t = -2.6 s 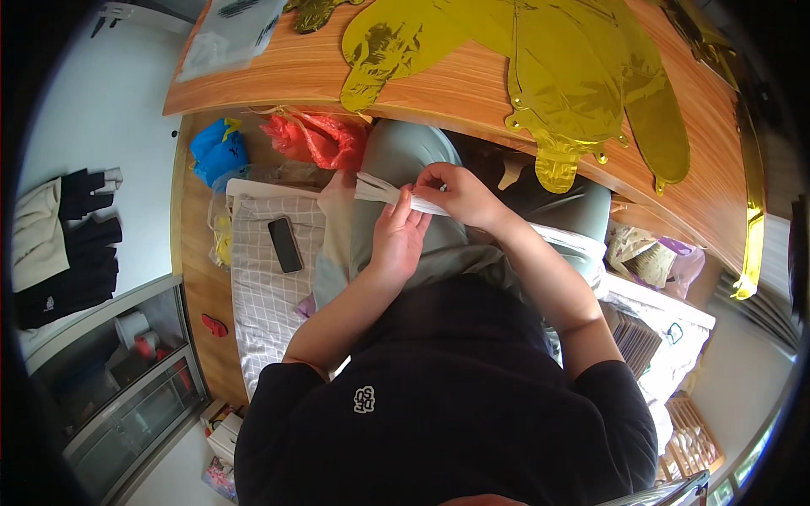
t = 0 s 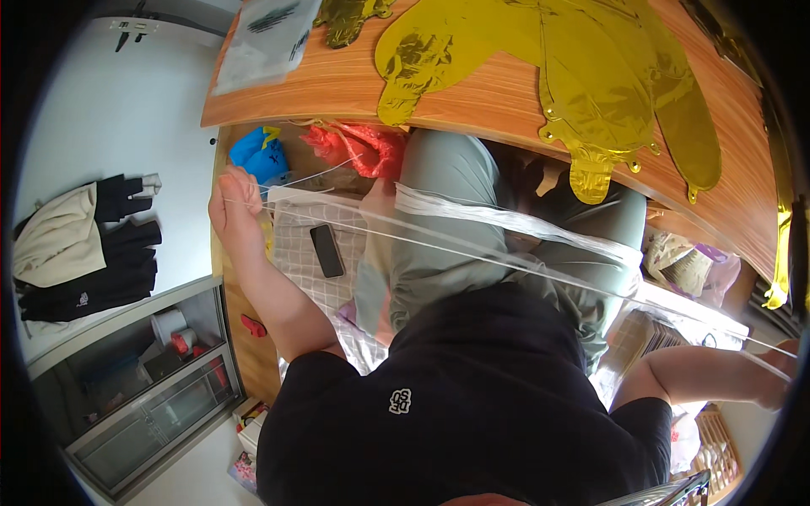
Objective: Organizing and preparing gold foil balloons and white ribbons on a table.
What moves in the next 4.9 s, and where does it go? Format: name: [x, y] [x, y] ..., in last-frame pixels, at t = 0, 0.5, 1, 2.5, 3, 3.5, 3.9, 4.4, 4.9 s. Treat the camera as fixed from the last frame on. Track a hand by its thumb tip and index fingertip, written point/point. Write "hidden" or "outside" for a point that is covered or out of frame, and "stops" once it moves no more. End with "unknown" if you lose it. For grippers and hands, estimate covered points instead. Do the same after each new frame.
white ribbon strand: [506, 258] [503, 252] [528, 273] [519, 244] [516, 251] [515, 248] [501, 275] [516, 236] [491, 277]
left hand: [222, 170]/[243, 196] [213, 173]/[231, 196] [303, 209]/[306, 218] [504, 235]/[500, 260] [502, 248]/[501, 258] [508, 260]/[519, 248] [478, 284]/[498, 282] [495, 247]/[514, 232] [479, 245]/[493, 282]

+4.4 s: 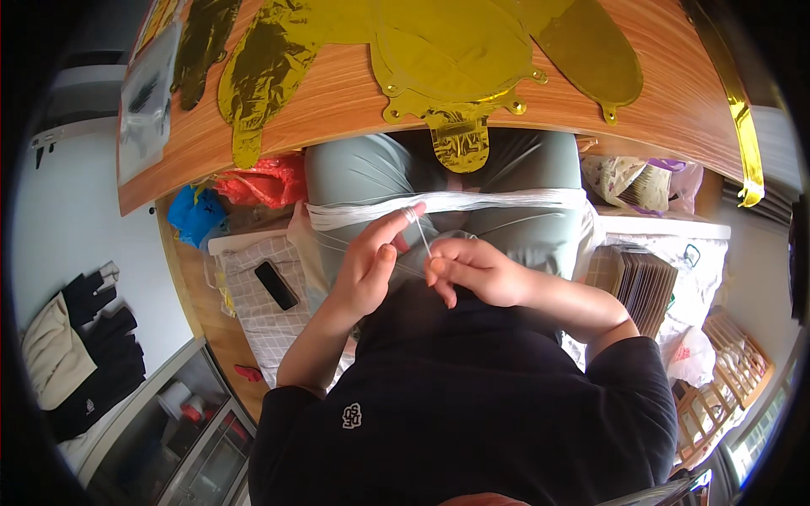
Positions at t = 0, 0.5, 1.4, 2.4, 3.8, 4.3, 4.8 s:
white ribbon strand: [418, 225] [406, 276] [425, 254] [429, 262] [432, 259] [431, 241] outside
left hand: [392, 248]/[421, 219] [375, 251]/[410, 280] [405, 308]/[434, 262] [435, 277]/[431, 270] [424, 258]/[418, 248] [424, 246]/[417, 238] [407, 206]/[418, 217]
right hand: [442, 255]/[439, 277] [432, 269]/[429, 288] [451, 284]/[446, 300] [442, 248]/[438, 248] [444, 257]/[442, 256] [442, 249]/[435, 243] [580, 6]/outside

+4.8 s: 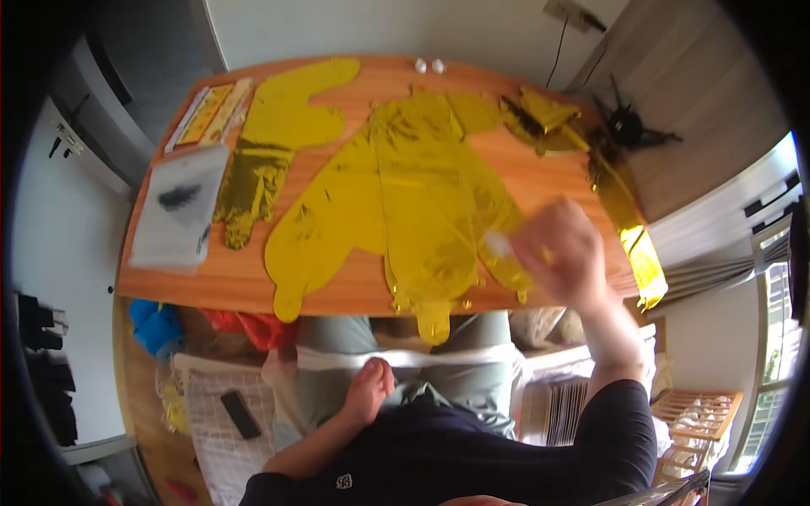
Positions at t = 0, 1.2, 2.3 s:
white ribbon strand: [497, 243] [427, 65] hidden
left hand: [378, 362]/[386, 371] [406, 382]/[420, 384] [374, 357]/[380, 360]
right hand: [507, 249]/[515, 240] [429, 70]/[435, 68] [371, 338]/[375, 339]

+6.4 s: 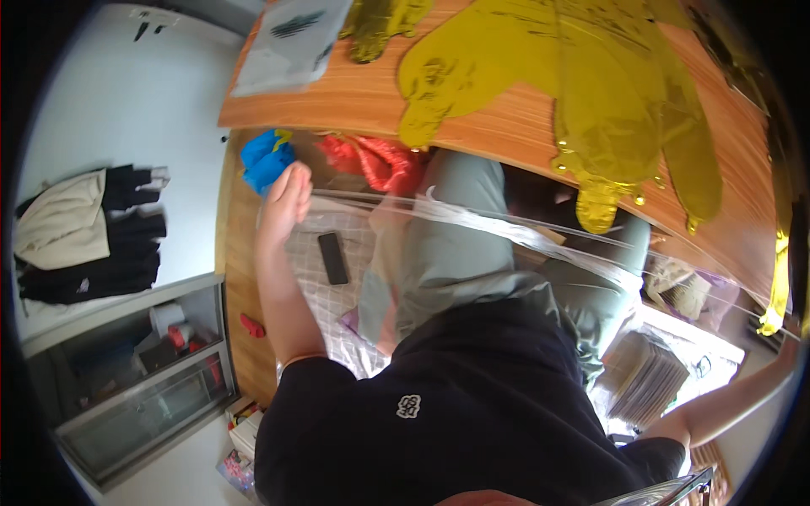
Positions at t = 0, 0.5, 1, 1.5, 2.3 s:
white ribbon strand: [532, 223] [530, 283] [533, 301] [486, 247] [513, 259]
left hand: [297, 167]/[305, 184] [310, 237]/[304, 226] [533, 301]/[537, 279] [487, 238]/[485, 259] [515, 256]/[521, 245]

